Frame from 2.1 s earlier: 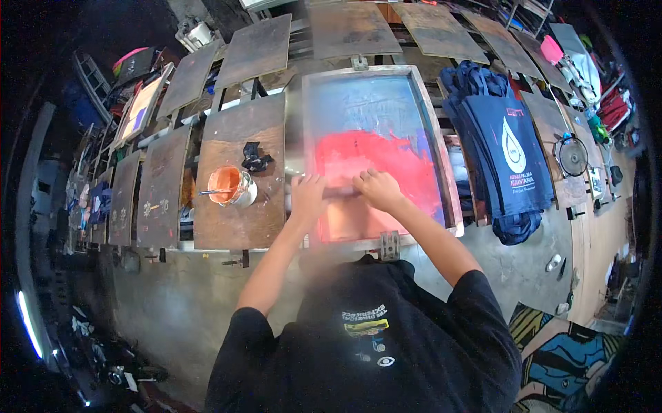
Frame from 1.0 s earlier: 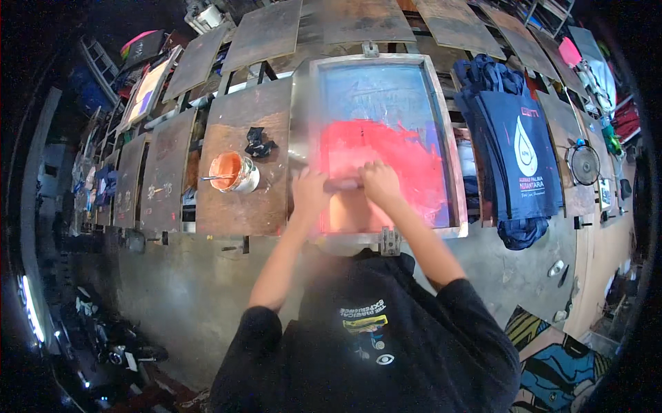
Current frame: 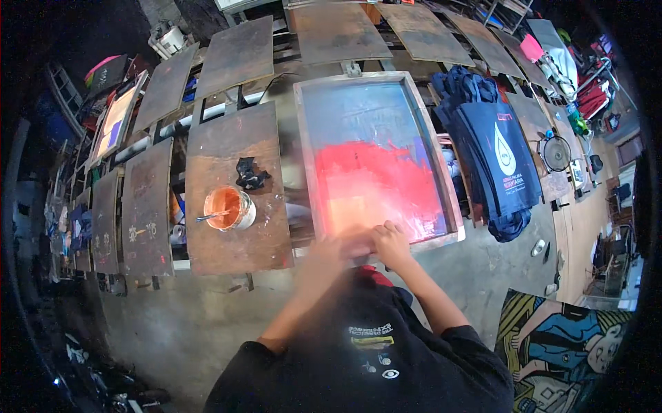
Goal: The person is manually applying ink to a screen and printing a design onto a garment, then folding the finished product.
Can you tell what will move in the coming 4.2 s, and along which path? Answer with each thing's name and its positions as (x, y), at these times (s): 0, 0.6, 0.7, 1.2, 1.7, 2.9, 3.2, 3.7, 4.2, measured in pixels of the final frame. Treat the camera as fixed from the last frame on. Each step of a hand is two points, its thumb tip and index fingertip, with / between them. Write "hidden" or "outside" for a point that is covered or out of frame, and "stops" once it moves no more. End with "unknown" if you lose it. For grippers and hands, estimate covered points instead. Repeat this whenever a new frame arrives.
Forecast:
wooden squeegee: (356, 245) (344, 209) (351, 238) (342, 206) (354, 247) (355, 203) (356, 244) (348, 197) (360, 236)
left hand: (336, 257)/(340, 248) (335, 222)/(328, 211) (342, 249)/(334, 240) (333, 216)/(325, 207) (341, 260)/(337, 251) (343, 213)/(335, 203) (345, 257)/(337, 246) (336, 206)/(329, 198) (347, 248)/(342, 235)
right hand: (377, 243)/(374, 237) (367, 206)/(365, 201) (373, 231)/(370, 225) (363, 203)/(360, 197) (376, 238)/(373, 231) (374, 201)/(372, 195) (377, 239)/(372, 235) (370, 196)/(367, 191) (380, 231)/(376, 227)

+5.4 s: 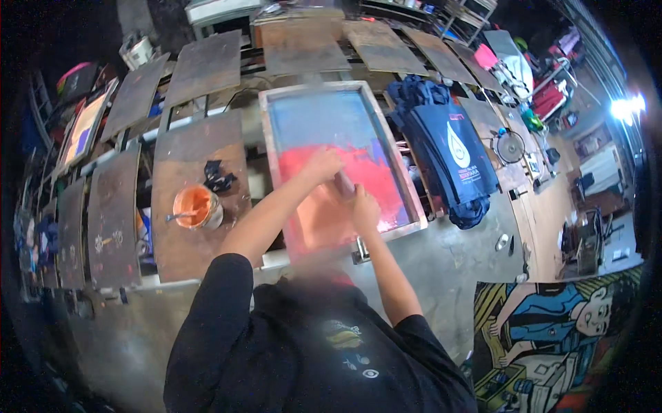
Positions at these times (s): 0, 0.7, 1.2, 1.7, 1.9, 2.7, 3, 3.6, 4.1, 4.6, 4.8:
wooden squeegee: (343, 184) (316, 182) (302, 198) (331, 171) (324, 176) (301, 201) (305, 198) (312, 231) (311, 221) (309, 212) (308, 208)
left hand: (330, 178)/(335, 167) (304, 180)/(304, 167) (297, 204)/(283, 194) (319, 171)/(322, 156) (314, 175)/(318, 158) (294, 207)/(285, 193) (299, 208)/(287, 194) (305, 242)/(299, 227) (301, 229)/(296, 212) (302, 225)/(298, 207) (299, 215)/(294, 200)
right hand: (348, 203)/(357, 188) (330, 186)/(335, 176) (319, 195)/(312, 184) (345, 182)/(349, 175) (338, 186)/(343, 176) (321, 200)/(316, 189) (324, 195)/(323, 183) (331, 229)/(327, 216) (328, 220)/(326, 207) (325, 214)/(325, 203) (324, 207)/(321, 197)

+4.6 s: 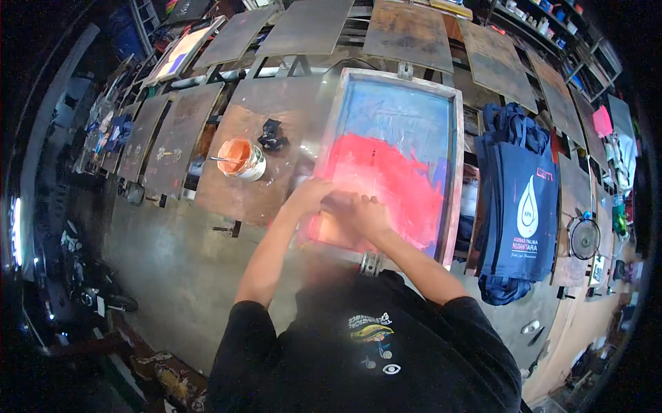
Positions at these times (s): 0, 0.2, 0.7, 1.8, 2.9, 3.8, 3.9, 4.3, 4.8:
wooden squeegee: (339, 202) (339, 199) (343, 191) (348, 188) (351, 168) (339, 233) (339, 236) (341, 229) (353, 175)
left hand: (327, 211)/(331, 193) (329, 201)/(329, 185) (335, 199)/(332, 187) (331, 190)/(334, 176) (329, 165)/(335, 159) (322, 237)/(322, 221) (322, 240)/(321, 223) (325, 237)/(326, 220) (334, 170)/(342, 164)
right hand: (352, 211)/(358, 201) (355, 205)/(357, 193) (361, 194)/(363, 187) (367, 193)/(367, 187) (367, 174)/(371, 170) (356, 241)/(358, 234) (357, 242)/(358, 236) (360, 236)/(363, 233) (374, 178)/(376, 175)

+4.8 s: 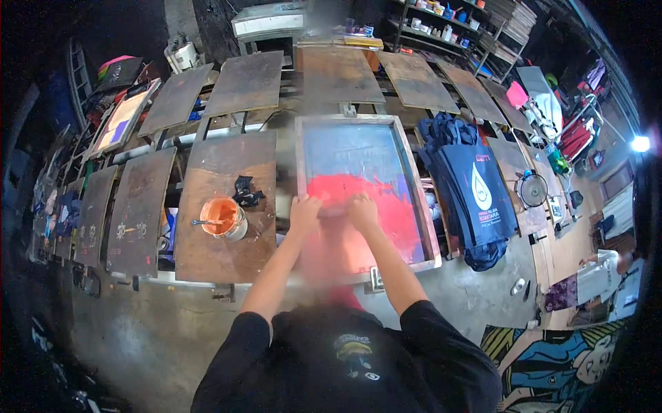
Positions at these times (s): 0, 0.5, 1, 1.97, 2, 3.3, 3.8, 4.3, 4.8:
wooden squeegee: (333, 211) (333, 240) (327, 226) (336, 245) (336, 246) (333, 234) (336, 258) (330, 235) (335, 257)
left hand: (316, 210)/(322, 203) (323, 249)/(318, 240) (316, 231)/(313, 224) (321, 250)/(322, 242) (320, 252)/(323, 243) (326, 245)/(320, 232) (327, 269)/(321, 257) (322, 244)/(321, 228) (327, 264)/(322, 250)
right hand: (351, 208)/(351, 205) (354, 234)/(354, 234) (349, 223)/(349, 221) (356, 241)/(353, 237) (357, 243)/(353, 239) (353, 236)/(350, 230) (346, 267)/(352, 251) (347, 243)/(345, 230) (354, 265)/(349, 248)

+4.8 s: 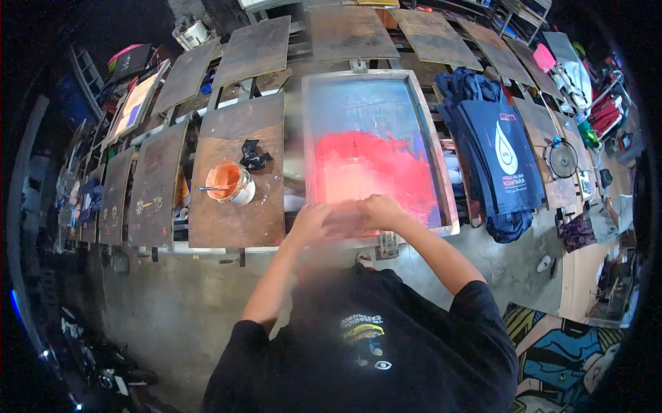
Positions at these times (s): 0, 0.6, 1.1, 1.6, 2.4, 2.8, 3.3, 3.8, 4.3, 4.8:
wooden squeegee: (344, 219) (345, 218) (344, 199) (347, 215) (390, 189) (399, 193) (371, 184) (400, 187) (378, 182) (404, 195)
left hand: (335, 227)/(330, 212) (336, 226)/(331, 210) (337, 209)/(330, 197) (337, 224)/(332, 211) (377, 185)/(388, 169) (388, 187)/(402, 176) (360, 177)/(371, 163) (387, 182)/(398, 168) (367, 171)/(378, 158) (395, 188)/(405, 177)
right hand: (364, 228)/(361, 210) (367, 225)/(366, 210) (365, 196)/(360, 190) (367, 216)/(364, 203) (394, 208)/(406, 201) (393, 212)/(410, 208) (370, 203)/(386, 195) (401, 208)/(414, 199) (376, 197)/(394, 191) (397, 214)/(417, 205)

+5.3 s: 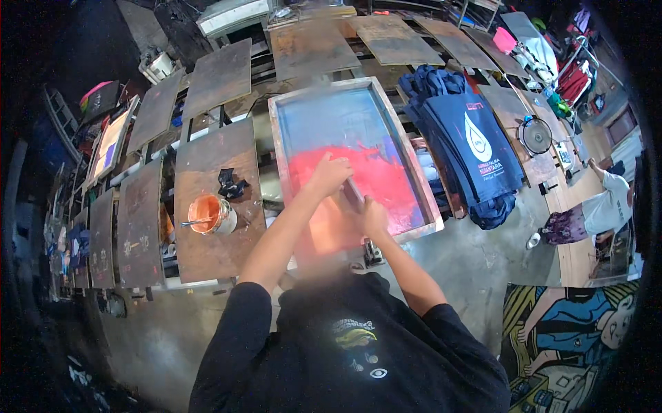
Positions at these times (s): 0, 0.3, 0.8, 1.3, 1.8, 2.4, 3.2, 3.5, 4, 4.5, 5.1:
wooden squeegee: (351, 195) (383, 199) (340, 184) (354, 184) (353, 183) (309, 194) (326, 225) (334, 242) (323, 214) (332, 239) (313, 207)
left hand: (338, 188)/(349, 175) (373, 188)/(383, 181) (329, 180)/(336, 167) (343, 177)/(347, 168) (345, 176)/(350, 166) (303, 196)/(292, 183) (320, 234)/(310, 224) (327, 250)/(319, 237) (313, 222)/(308, 211) (324, 247)/(315, 236) (308, 212)/(295, 201)
right hand: (349, 212)/(366, 205) (373, 216)/(392, 212) (342, 201)/(357, 190) (356, 203)/(368, 191) (369, 190)/(375, 186) (326, 197)/(322, 179) (344, 214)/(344, 209) (352, 229)/(352, 225) (342, 205)/(344, 200) (350, 240)/(353, 225) (333, 213)/(331, 197)

